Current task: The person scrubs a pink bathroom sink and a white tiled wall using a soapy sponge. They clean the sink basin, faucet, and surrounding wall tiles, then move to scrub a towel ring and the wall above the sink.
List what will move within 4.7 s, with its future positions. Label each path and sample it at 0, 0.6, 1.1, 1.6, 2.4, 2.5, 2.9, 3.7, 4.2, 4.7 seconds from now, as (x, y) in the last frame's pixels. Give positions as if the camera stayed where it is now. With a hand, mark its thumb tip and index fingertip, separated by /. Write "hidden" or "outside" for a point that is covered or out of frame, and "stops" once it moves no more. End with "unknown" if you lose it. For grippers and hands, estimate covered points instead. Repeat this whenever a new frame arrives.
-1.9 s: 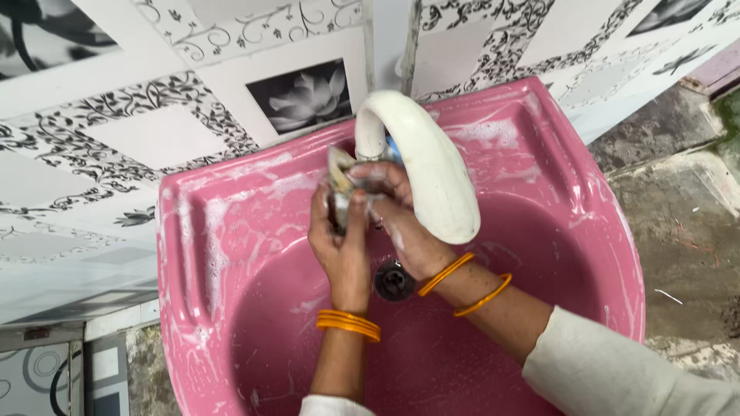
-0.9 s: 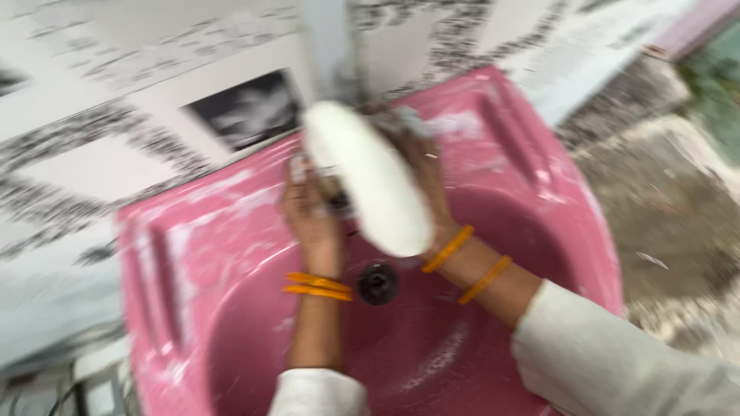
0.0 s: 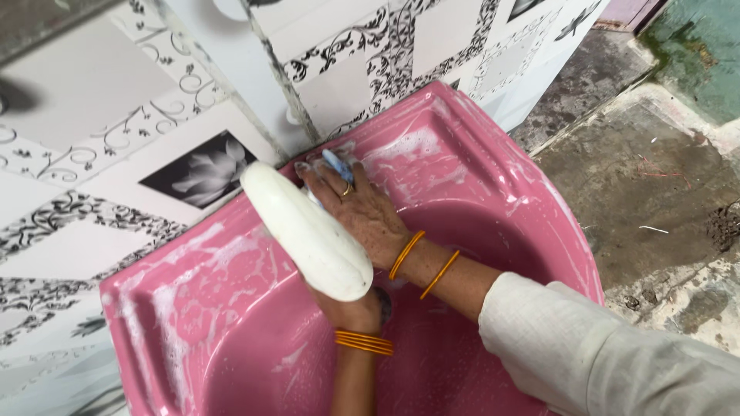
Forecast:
soapy yellow sponge: (283, 191) (272, 225) (286, 243) (310, 271) (164, 302) (121, 275) (195, 234) (123, 282) (197, 225) (273, 249)
left hand: (338, 239)/(312, 217) (292, 253)/(273, 237) (314, 277)/(288, 251) (229, 276)/(229, 259) (184, 306)/(184, 300) (187, 309)/(183, 298) (191, 319)/(181, 297) (193, 308)/(175, 287) (192, 303)/(189, 272) (257, 278)/(245, 246)
right hand: (320, 228)/(306, 184) (339, 267)/(327, 231) (336, 258)/(302, 240) (324, 271)/(297, 267) (202, 292)/(162, 283) (188, 292)/(147, 280) (223, 263)/(197, 241) (164, 292)/(150, 282) (243, 250)/(220, 224) (318, 266)/(290, 250)

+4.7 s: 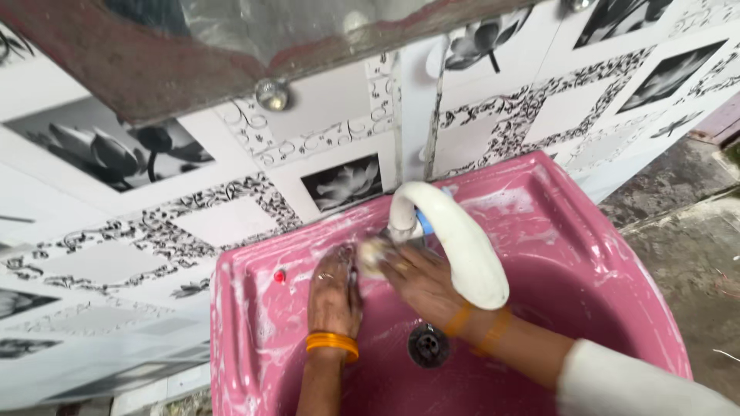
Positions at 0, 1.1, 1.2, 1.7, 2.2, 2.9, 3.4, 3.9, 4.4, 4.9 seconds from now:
soapy yellow sponge: (372, 255) (507, 218) (502, 216) (485, 325) (494, 325) outside outside (334, 356) (363, 343) (368, 362)
left hand: (350, 277)/(350, 246) (359, 292)/(354, 252) (369, 290)/(360, 248) (392, 377)/(372, 332) outside/(363, 401) (349, 413)/outside (312, 406)/(300, 371) outside/(280, 370) outside/(277, 375) (303, 406)/(287, 360)
right hand: (407, 281)/(387, 261) (516, 238)/(503, 221) (518, 241)/(504, 228) (503, 345)/(496, 338) (501, 342)/(499, 343) outside outside (341, 356)/(330, 343) (356, 343)/(360, 330) (373, 383)/(381, 370)

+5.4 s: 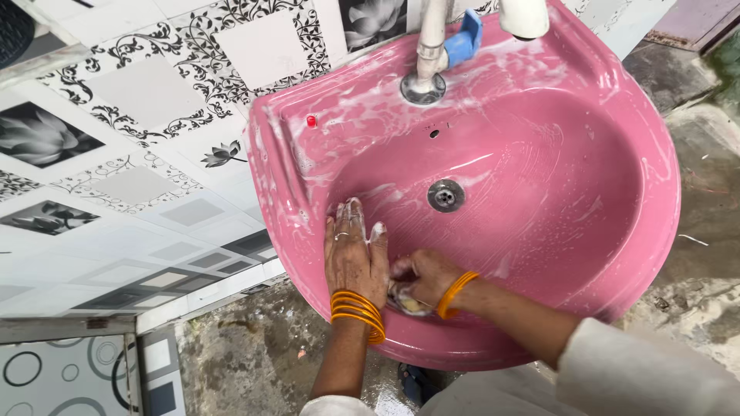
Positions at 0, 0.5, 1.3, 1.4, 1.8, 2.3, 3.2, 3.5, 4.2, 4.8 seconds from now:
soapy yellow sponge: (409, 300) (424, 307) (569, 228) (541, 247) (584, 152) (472, 122) (417, 166) (505, 174) (447, 187) (403, 183)
left hand: (381, 224)/(352, 199) (399, 231)/(370, 207) (489, 266)/(469, 250) (523, 269)/(500, 251) (574, 271)/(544, 265) (551, 264)/(521, 246) (462, 248)/(439, 221) (462, 237)/(437, 218) (447, 241)/(426, 216) (395, 208)/(378, 199)
right hand: (410, 294)/(403, 283) (411, 300)/(406, 290) (548, 256)/(546, 244) (567, 252)/(562, 239) (588, 172)/(585, 168) (475, 155)/(465, 152) (437, 175)/(417, 181) (514, 190)/(493, 180) (459, 193)/(447, 189) (385, 212)/(374, 197)

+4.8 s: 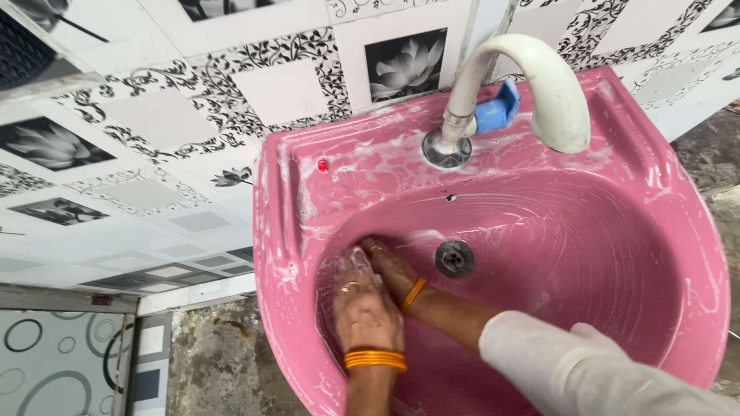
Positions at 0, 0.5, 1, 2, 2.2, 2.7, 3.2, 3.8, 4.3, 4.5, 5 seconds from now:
soapy yellow sponge: (394, 243) (335, 235) (364, 225) (366, 244) (368, 240) (361, 251) hidden hidden hidden hidden (507, 388)
left hand: (371, 277)/(358, 261) (330, 275)/(308, 230) (315, 281)/(303, 230) (321, 279)/(306, 231) (319, 281)/(306, 233) (324, 274)/(307, 227) (355, 281)/(336, 234) (364, 302)/(343, 284) (415, 366)/(400, 325) (430, 384)/(421, 342) (444, 399)/(427, 361)
right hand: (367, 271)/(359, 252) (344, 244)/(348, 221) (362, 245)/(364, 223) (367, 255)/(363, 238) (368, 253)/(363, 237) (362, 261)/(358, 248) (349, 291)/(343, 276) (471, 351)/(450, 336) (529, 364)/(513, 345) (502, 387)/(493, 372) (516, 402)/(525, 400)

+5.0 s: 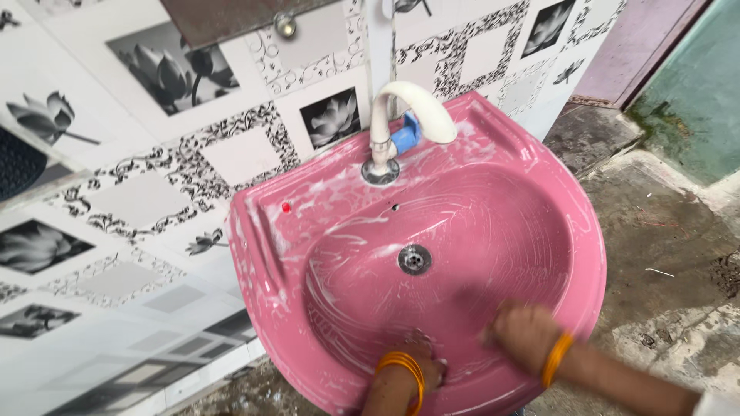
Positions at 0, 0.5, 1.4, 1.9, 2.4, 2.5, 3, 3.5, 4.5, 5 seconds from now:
soapy yellow sponge: (490, 335) (544, 231) (563, 166) outside outside outside hidden hidden hidden hidden
left hand: (445, 361)/(424, 340) (552, 306)/(525, 286) (550, 178)/(527, 141) outside outside outside unknown
right hand: (499, 343)/(506, 340) (559, 241)/(537, 230) (574, 169)/(563, 156) outside outside outside unknown

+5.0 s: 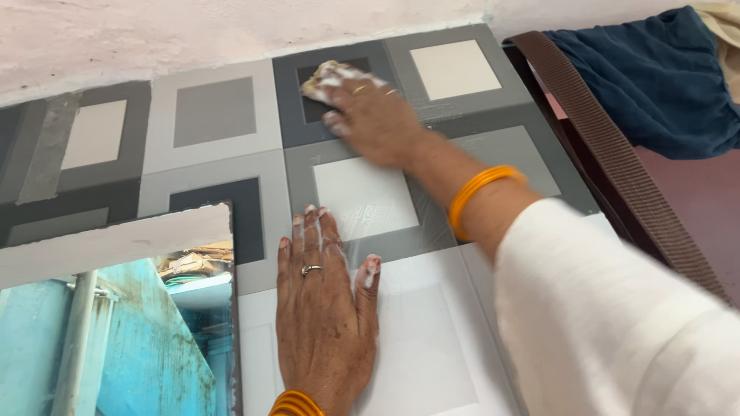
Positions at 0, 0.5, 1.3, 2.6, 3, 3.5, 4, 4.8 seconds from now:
soapy yellow sponge: (332, 83) (294, 190) (484, 192) (287, 213) (401, 166) (364, 141) (328, 140) hidden
left hand: (372, 260)/(322, 214) (357, 253)/(291, 210) (404, 285)/(361, 228) (408, 264)/(352, 219) (402, 267)/(350, 224) (414, 268)/(363, 226) (417, 269)/(365, 227) (411, 280)/(356, 232)
right hand: (334, 114)/(335, 86) (318, 235)/(306, 204) (448, 233)/(468, 203) (360, 212)/(367, 181) (358, 197)/(371, 169) (348, 187)/(346, 152) (312, 169)/(325, 152) (364, 135)/(371, 133)

